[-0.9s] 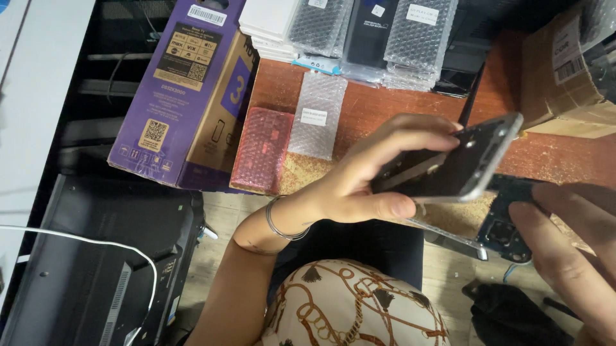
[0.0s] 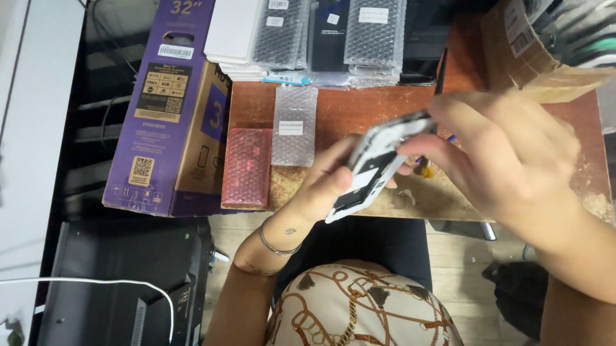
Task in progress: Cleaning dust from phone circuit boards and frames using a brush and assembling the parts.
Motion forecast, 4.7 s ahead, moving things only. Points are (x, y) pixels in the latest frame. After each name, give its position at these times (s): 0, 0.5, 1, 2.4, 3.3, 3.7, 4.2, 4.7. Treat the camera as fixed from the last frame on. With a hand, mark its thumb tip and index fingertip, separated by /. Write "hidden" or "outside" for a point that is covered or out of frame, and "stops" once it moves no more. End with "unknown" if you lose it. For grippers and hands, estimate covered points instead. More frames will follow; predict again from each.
opened smartphone body with blue circuit board: (371, 165) (350, 161) (352, 169) (332, 184) (335, 184) (333, 186) (335, 192) (334, 193)
white phone midframe with camera opening: (379, 168) (354, 162) (352, 168) (362, 143) stops
left hand: (348, 177)/(390, 144) (354, 177)/(376, 141) (326, 153)/(374, 149) (306, 171)/(350, 163) (316, 173)/(346, 165) (320, 174)/(328, 174) (324, 169)/(327, 184) (313, 159)/(308, 184)
right hand: (407, 146)/(438, 104) (374, 136)/(380, 106) (355, 145)/(360, 114) (339, 166)/(344, 129) (337, 154)/(344, 135) (342, 167)/(354, 139) (352, 156)/(351, 155) (349, 157)/(344, 156)

